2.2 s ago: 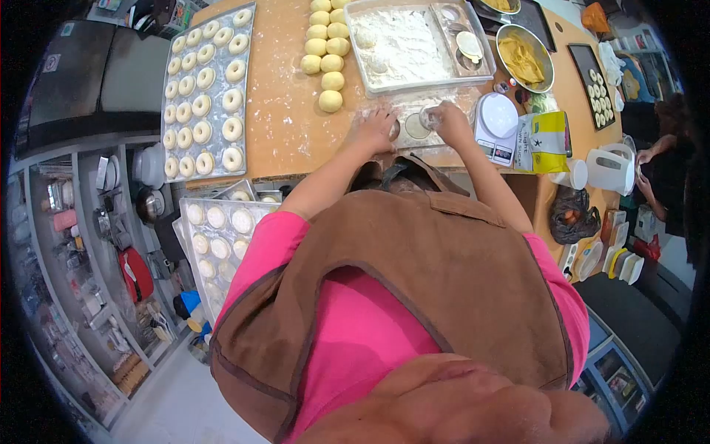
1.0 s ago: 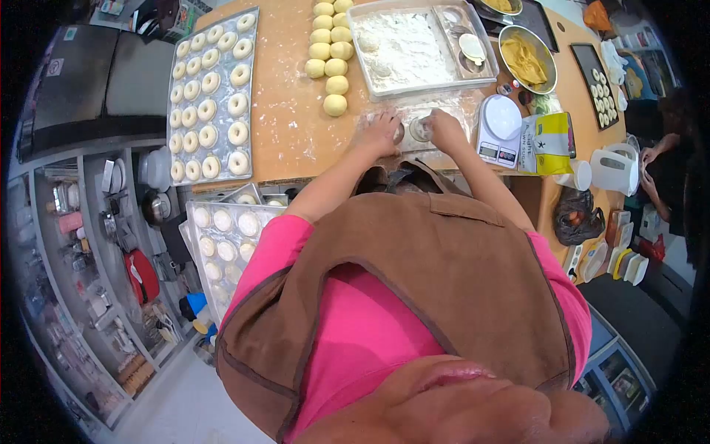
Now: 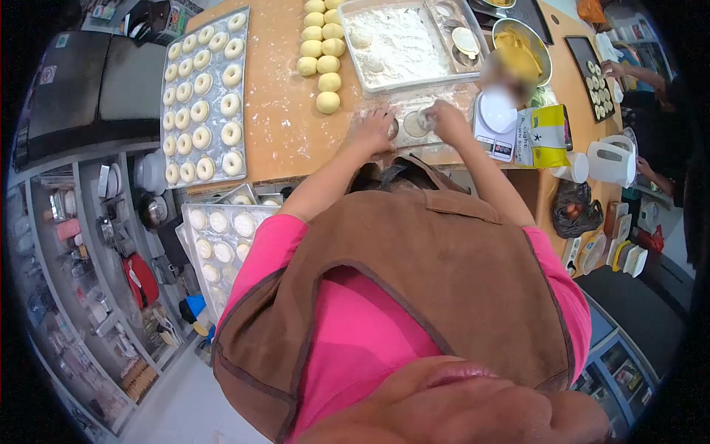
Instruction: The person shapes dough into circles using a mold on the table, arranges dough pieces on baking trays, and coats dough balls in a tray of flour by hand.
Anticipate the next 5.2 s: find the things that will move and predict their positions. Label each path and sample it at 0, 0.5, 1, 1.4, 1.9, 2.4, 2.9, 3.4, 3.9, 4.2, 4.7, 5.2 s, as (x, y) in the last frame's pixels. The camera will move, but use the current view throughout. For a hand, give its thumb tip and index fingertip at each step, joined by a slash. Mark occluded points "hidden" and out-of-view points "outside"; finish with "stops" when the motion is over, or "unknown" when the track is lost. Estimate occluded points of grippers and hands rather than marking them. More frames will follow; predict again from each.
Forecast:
clear three-hole dough mold: (415, 124) (415, 124) (415, 124) (415, 124) (415, 124) (359, 151) (392, 133) (370, 160) stops
small round dough press: (427, 119) (414, 125) (426, 121) (414, 124) (468, 90) (464, 96) stops
floured dough piece: (415, 125) (415, 125) (415, 125) (415, 125) (415, 125) (415, 126) (448, 117) (296, 180) (227, 281) (229, 274) (227, 281) (230, 275)
right hand: (432, 121)/(424, 114) (422, 127)/(415, 126) (434, 121)/(424, 117) (423, 128)/(418, 128) (471, 93)/(467, 84) (425, 119)/(419, 114) (453, 117)/(451, 106) (299, 170)/(293, 166) (224, 280)/(220, 275) (231, 269)/(226, 263) (224, 227)/(217, 220) (368, 76)/(365, 64)

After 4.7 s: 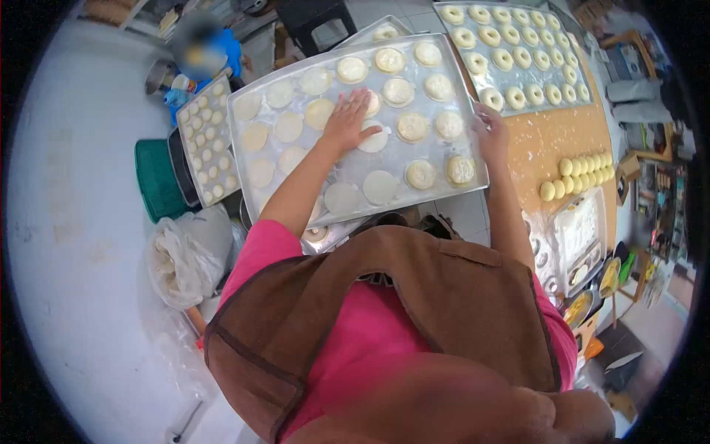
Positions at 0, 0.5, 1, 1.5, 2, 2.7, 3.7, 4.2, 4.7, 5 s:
small round dough press: (554, 286) (554, 286) (554, 286) (554, 286) (554, 286) (552, 278) (549, 263) (544, 260) (541, 259) (553, 264)
floured dough piece: hidden hidden (563, 216) (570, 244) (538, 258) stops
left hand: (379, 129)/(367, 93) (380, 112)/(362, 77) (521, 248)/(547, 225) (520, 249)/(546, 237) stops
right hand: (474, 117)/(476, 105) (575, 229)/(580, 225) (562, 222)/(566, 211) (573, 248)/(577, 240) (541, 266)/(546, 256) (549, 280)/(553, 273) (546, 269)/(549, 260) (543, 268)/(541, 262) (540, 265)/(539, 258) (552, 270)/(554, 262)

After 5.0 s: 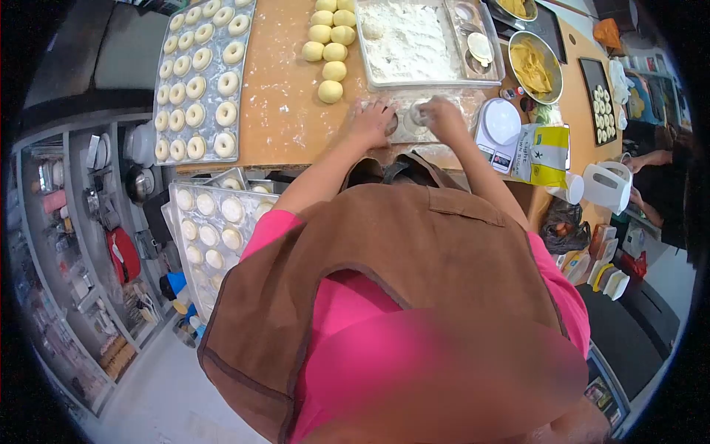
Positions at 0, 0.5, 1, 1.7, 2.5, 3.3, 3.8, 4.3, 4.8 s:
small round dough press: (419, 114) (414, 122) (415, 122) (414, 122) (417, 122) (419, 119) (414, 121) (414, 122) (468, 99)
right hand: (430, 116)/(421, 109) (425, 124)/(416, 123) (423, 125)/(414, 122) (423, 123)/(415, 121) (428, 125)/(418, 120) (424, 121)/(417, 115) (425, 126)/(414, 121) (423, 126)/(414, 121) (475, 102)/(474, 94)

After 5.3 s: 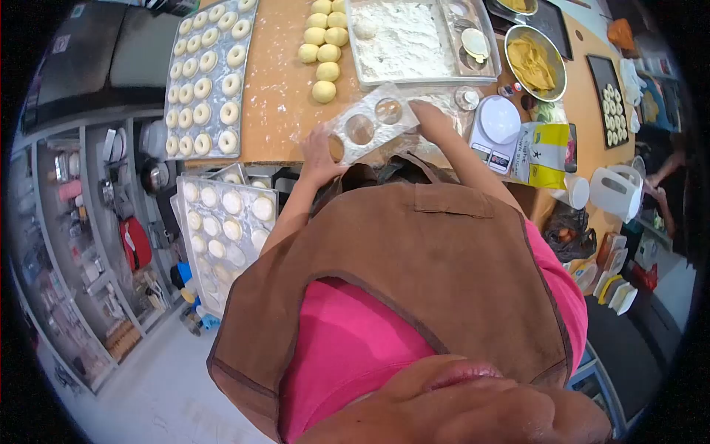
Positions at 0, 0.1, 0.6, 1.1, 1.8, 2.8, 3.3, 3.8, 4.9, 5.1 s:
clear three-hole dough mold: (359, 129) (349, 132) (382, 128) (383, 119) (383, 119) (383, 119) (388, 124) (410, 123) (403, 126) (403, 126)
small round dough press: (467, 99) (467, 99) (467, 99) (467, 99) (467, 99) (467, 99) (467, 99) (467, 99) (406, 122) (406, 125)
floured dough piece: (424, 115) (427, 114) (446, 107) (274, 188) (235, 255) stops
floured dough piece: (365, 29) (365, 29) (365, 29) (365, 29) (365, 29) (365, 29) (367, 35) (407, 51) hidden hidden
left hand: (348, 166)/(327, 125) (342, 172)/(316, 135) (368, 168)/(352, 132) (270, 198)/(262, 186) (230, 262)/(225, 260) (250, 204)/(211, 206) (369, 159)/(357, 118) (382, 148)/(380, 109) stops
right hand: (419, 116)/(410, 112) (415, 120)/(411, 113) (447, 111)/(444, 99) (269, 197)/(267, 192) (234, 255)/(229, 249) (405, 60)/(405, 49) (374, 39)/(366, 31) (406, 59)/(398, 45) (417, 126)/(410, 118) (415, 127)/(409, 123)

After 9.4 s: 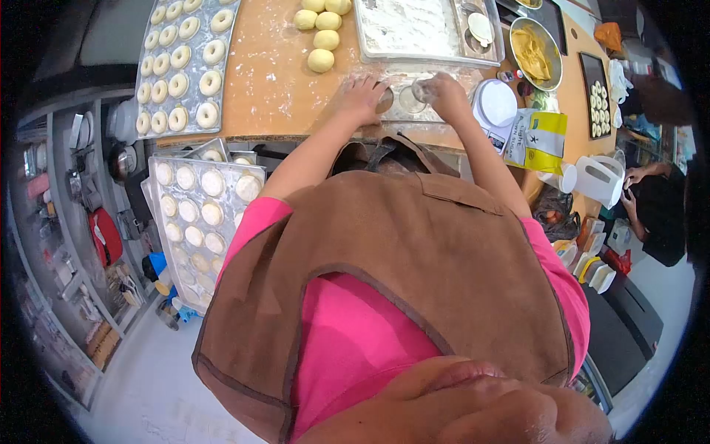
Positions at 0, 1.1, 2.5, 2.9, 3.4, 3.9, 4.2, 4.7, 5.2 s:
clear three-hole dough mold: (412, 100) (412, 100) (382, 101) (367, 114) stops
small round dough press: (423, 91) (459, 82) hidden hidden hidden hidden (468, 78) stops
floured dough piece: (410, 101) (410, 101) (448, 91) (295, 152) (241, 266) (241, 270) (241, 272) (245, 263) (243, 266)
left hand: (377, 120)/(388, 81) (378, 125)/(389, 81) (373, 133)/(352, 92) (294, 153)/(283, 140) (242, 265)/(238, 259) (251, 264)/(233, 260) (274, 274)/(242, 257) (277, 272)/(245, 251) (287, 222)/(236, 199)
right hand: (432, 94)/(422, 87) (458, 83)/(458, 72) (453, 88)/(452, 77) (300, 136)/(292, 128) (244, 256)/(239, 248) (243, 250)/(235, 243) (238, 216)/(228, 207) (309, 88)/(299, 73) (322, 62)/(309, 59)

